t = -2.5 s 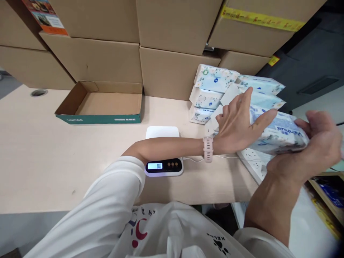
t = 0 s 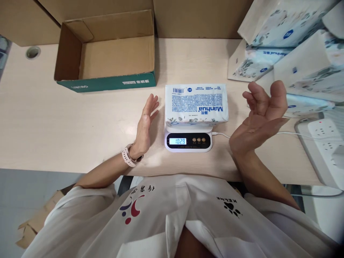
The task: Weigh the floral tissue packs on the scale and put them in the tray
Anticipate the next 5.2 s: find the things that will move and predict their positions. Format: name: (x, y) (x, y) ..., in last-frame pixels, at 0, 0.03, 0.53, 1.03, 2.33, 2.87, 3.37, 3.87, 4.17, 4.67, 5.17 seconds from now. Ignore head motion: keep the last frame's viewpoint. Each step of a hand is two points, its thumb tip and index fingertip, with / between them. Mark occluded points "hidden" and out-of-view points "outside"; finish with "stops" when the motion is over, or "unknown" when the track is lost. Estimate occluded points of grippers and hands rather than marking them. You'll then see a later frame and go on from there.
floral tissue pack: (196, 105) (196, 105) (196, 105) (196, 105) (104, 36) (87, 46) stops
floral tissue pack: (314, 66) (314, 66) (314, 66) (314, 66) (314, 66) (314, 66) outside (199, 98) (191, 100) stops
left hand: (140, 118)/(151, 95) (139, 117)/(151, 95) (144, 118)/(154, 97) (165, 128)/(161, 99) (122, 65)/(112, 10) (154, 36)/outside unknown
right hand: (282, 118)/(270, 83) (281, 118)/(270, 83) (270, 113)/(257, 84) (262, 103)/(226, 105) outside unknown

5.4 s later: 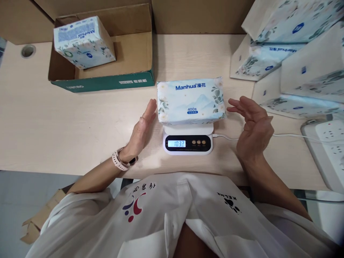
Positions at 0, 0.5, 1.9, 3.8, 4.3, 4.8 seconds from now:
floral tissue pack: (191, 101) (191, 101) (190, 104) (125, 26) (125, 29) (125, 29)
floral tissue pack: (316, 63) (316, 63) (316, 63) (316, 63) (257, 81) (202, 98)
right hand: (267, 118)/(239, 98) (269, 117)/(236, 100) (211, 129)/(221, 99) outside unknown

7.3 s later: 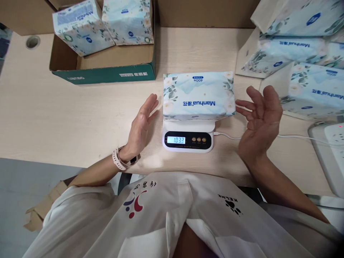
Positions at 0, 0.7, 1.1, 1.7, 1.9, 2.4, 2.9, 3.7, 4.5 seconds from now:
floral tissue pack: (198, 95) (198, 95) (198, 95) (195, 98) (186, 61) (95, 49) (61, 51) (74, 51) (74, 51)
floral tissue pack: (313, 90) (313, 90) (313, 90) (313, 90) (313, 90) (313, 90) (313, 90) (302, 89) (195, 96)
left hand: (138, 114)/(154, 94) (139, 113)/(155, 93) (138, 114)/(154, 94) (157, 115)/(169, 88) (155, 99)/(161, 66) (77, 30)/(57, 11) (118, 47)/(114, 57) unknown
right hand: (261, 130)/(265, 89) (257, 124)/(257, 90) (256, 125)/(260, 90) (214, 132)/(236, 92) (203, 119)/(244, 51) (113, 60)/(111, 14) (131, 82)/(126, 67) outside (235, 107)/(225, 83)

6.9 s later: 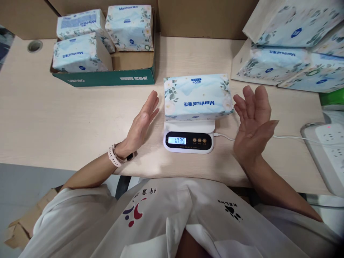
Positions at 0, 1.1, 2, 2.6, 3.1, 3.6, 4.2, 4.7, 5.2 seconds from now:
floral tissue pack: (197, 97) (197, 97) (124, 52) (122, 49) stops
floral tissue pack: outside outside outside outside outside (249, 38) (194, 94) stops
left hand: (146, 108)/(160, 87) (150, 120)/(159, 91) (110, 63)/(107, 50) outside unknown
right hand: (271, 118)/(254, 85) (257, 115)/(241, 86) (133, 64)/(134, 52) outside outside (283, 87)/(303, 28) (268, 111)/(270, 74) (272, 116)/(268, 79) (254, 119)/(235, 88)

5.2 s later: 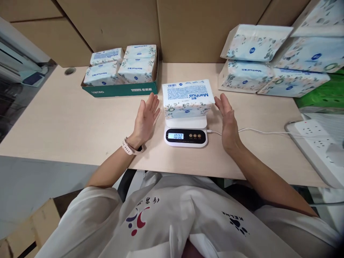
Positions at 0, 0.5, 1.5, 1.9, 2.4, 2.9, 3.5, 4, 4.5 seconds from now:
floral tissue pack: (188, 98) (188, 98) (188, 98) (188, 98) (188, 98) (170, 70) (135, 38) (138, 37) (138, 37)
floral tissue pack: (255, 43) (255, 43) (255, 43) (255, 43) (255, 43) (255, 43) (255, 43) (255, 43) (240, 41)
left hand: (141, 97)/(156, 90) (145, 100)/(161, 94) (150, 103)/(164, 94) (151, 104)/(166, 94) (151, 104)/(163, 94) (140, 78)/(145, 55) unknown
right hand: (232, 110)/(218, 92) (231, 116)/(224, 93) (223, 120)/(219, 95) (217, 120)/(218, 95) (220, 118)/(223, 92) (184, 97)/(191, 66) (137, 43)/(147, 32) (295, 33)/(292, 24) (260, 58)/(270, 37)

